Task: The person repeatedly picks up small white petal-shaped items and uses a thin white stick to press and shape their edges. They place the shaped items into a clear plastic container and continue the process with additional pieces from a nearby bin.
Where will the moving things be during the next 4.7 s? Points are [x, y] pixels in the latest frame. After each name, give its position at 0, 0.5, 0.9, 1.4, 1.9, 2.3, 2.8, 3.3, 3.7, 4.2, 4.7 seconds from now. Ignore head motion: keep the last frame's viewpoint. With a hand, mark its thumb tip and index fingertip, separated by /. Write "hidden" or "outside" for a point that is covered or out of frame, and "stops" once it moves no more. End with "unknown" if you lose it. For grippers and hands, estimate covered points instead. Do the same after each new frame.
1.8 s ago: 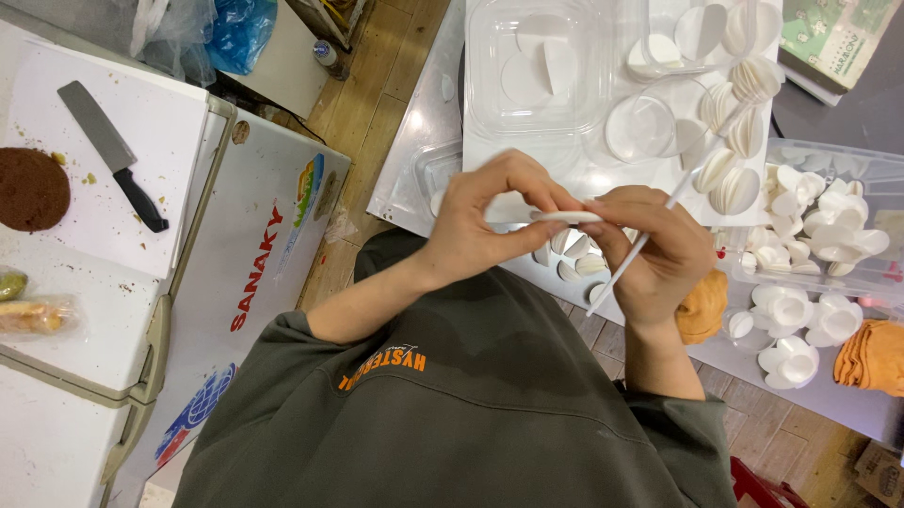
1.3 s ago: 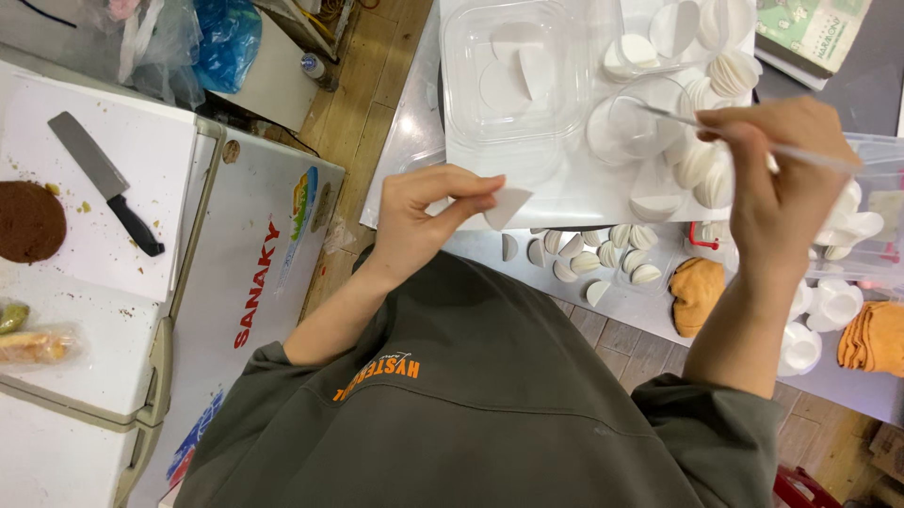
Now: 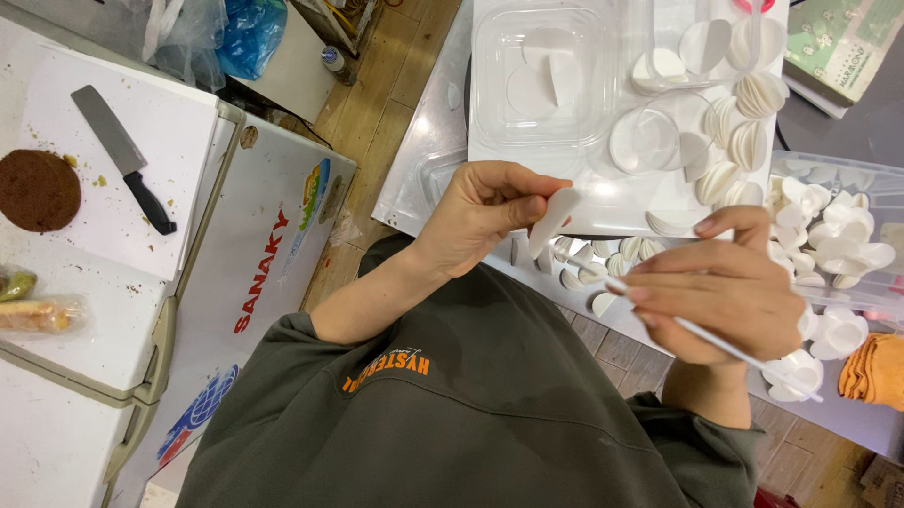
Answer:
thin white brush: [685, 323] [651, 254] [768, 275] [774, 284] [769, 282] [764, 284] [767, 266] [741, 260] [721, 244] [707, 241] [716, 234]
layered stack of folded white petals: [552, 220] [601, 276] [725, 271] [731, 272] [721, 268] [716, 267] [693, 231] [659, 234] [653, 216] [631, 212] [655, 194]
folded white round petal: [705, 45] [705, 45] hidden hidden hidden hidden [726, 111] [669, 138] [686, 179] [670, 183] hidden
left hand: [539, 206]/[556, 189] [602, 255]/[614, 204] [701, 77]/[708, 53] [635, 109]/[669, 45] [663, 13]/[691, 4] [687, 6]/[699, 1] [713, 92]/[685, 89] [645, 124]/[672, 86] [664, 165]/[667, 158] [644, 178]/[632, 172] [637, 192]/[620, 197]
right hand: [638, 297]/[637, 291] [610, 257]/[614, 234] [734, 269]/[734, 251] [741, 276]/[748, 254] [732, 271]/[740, 250] [728, 272]/[738, 251] [711, 237]/[741, 233] [683, 237]/[717, 231] [676, 221]/[702, 217] [647, 222]/[672, 211] [666, 203]/[689, 201]

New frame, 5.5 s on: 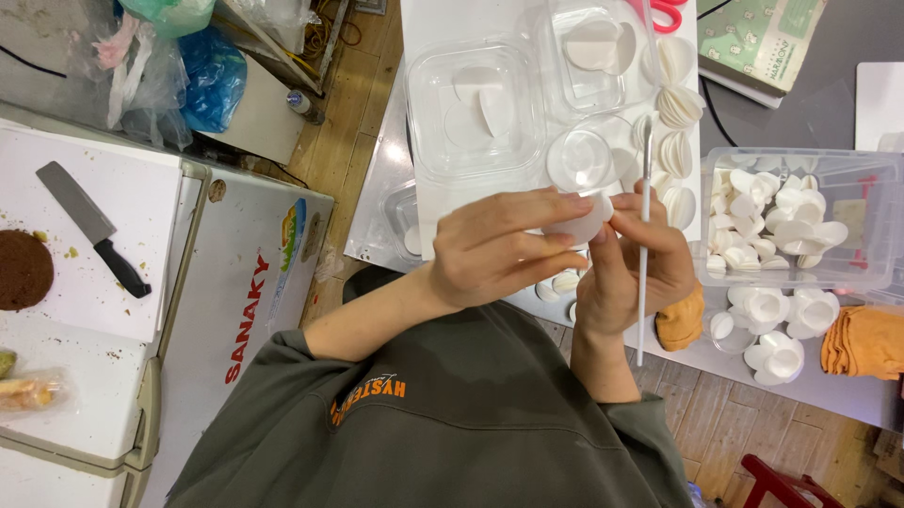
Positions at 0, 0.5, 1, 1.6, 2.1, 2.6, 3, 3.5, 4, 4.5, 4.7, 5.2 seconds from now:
thin white brush: [644, 243] [631, 261] [617, 248] [617, 240] [604, 241] [623, 248] [602, 247] [599, 243] [613, 246] [601, 237] [598, 234] [594, 232]
layered stack of folded white petals: [582, 219] [568, 238] [561, 229] [560, 237] [552, 252] [566, 247] [547, 251] [544, 249] [559, 242] [539, 231] [537, 231] [534, 197]
left hand: [576, 250]/[562, 231] [561, 231]/[566, 199] [564, 237]/[569, 194] [557, 228]/[576, 204] [552, 224]/[566, 207] [560, 287]/[583, 217] [531, 307]/[561, 222] [538, 293]/[555, 222] [538, 309]/[562, 224] [538, 281]/[554, 192] [533, 288]/[548, 198] [525, 227]/[519, 172]
right hand: [596, 223]/[619, 219] [563, 238]/[591, 248] [551, 235]/[583, 229] [575, 240]/[592, 232] [570, 240]/[582, 235] [571, 275]/[598, 234] [555, 283]/[586, 246] [566, 271]/[586, 247] [574, 273]/[598, 248] [566, 256]/[587, 226] [556, 252]/[583, 230] [521, 218]/[566, 217]

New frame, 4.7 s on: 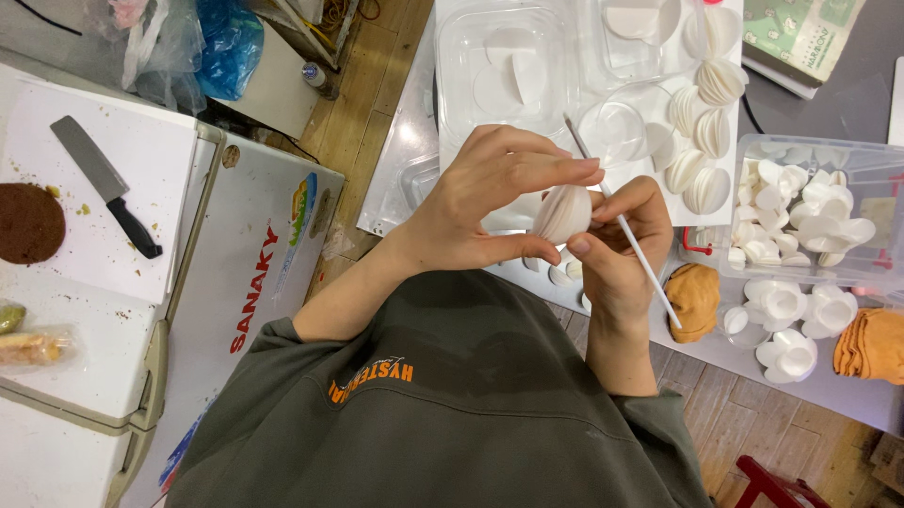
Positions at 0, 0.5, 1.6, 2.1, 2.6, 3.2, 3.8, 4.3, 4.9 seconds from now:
thin white brush: [623, 222] [621, 218] [731, 147] [684, 183] [683, 275] [664, 251] [756, 258] [762, 237] [765, 238]
layered stack of folded white petals: [562, 214] [561, 179] [502, 178] [520, 189] [540, 230] [569, 275] [720, 272] [721, 251] [722, 245]
left hand: [556, 272]/[581, 176] [550, 209]/[548, 152] [490, 177]/[501, 150] [498, 184]/[519, 157] [523, 220]/[545, 202] [553, 258]/[580, 232] [646, 55]/[661, 35] [650, 26]/[645, 27] [630, 64]/[642, 45]
right hand: [579, 238]/[607, 218] [544, 202]/[593, 202] [690, 140]/[692, 135] [652, 166]/[662, 171] [648, 261]/[651, 246] [613, 274]/[617, 231] [734, 269]/[722, 260] [741, 254]/[730, 240] [735, 246]/[735, 235]

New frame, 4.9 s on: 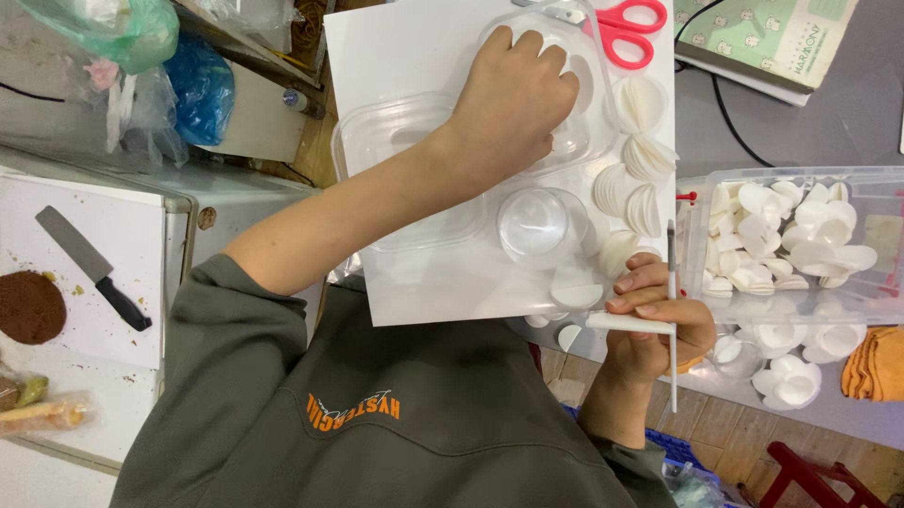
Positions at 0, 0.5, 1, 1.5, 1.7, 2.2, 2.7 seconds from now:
thin white brush: [672, 317] [690, 325] [688, 333] [682, 331] [673, 327] [683, 345] [592, 309]
layered stack of folded white petals: [630, 325] [649, 321] [649, 321] [640, 318] [631, 312] [631, 317] [530, 273]
folded white round petal: hidden [576, 84] [576, 113] [565, 90] [555, 92] [561, 84] [512, 279]
left hand: [535, 124]/[539, 108] [529, 95]/[521, 97] [552, 110]/[532, 94] [534, 91]/[548, 67] [537, 102]/[529, 75] [546, 75]/[548, 65] [507, 284]/[490, 262]
right hand: [638, 330]/[647, 310] [658, 328]/[665, 307] [655, 327]/[666, 311] [650, 323]/[662, 308] [638, 319]/[650, 303] [646, 323]/[660, 313] [546, 279]/[559, 265]

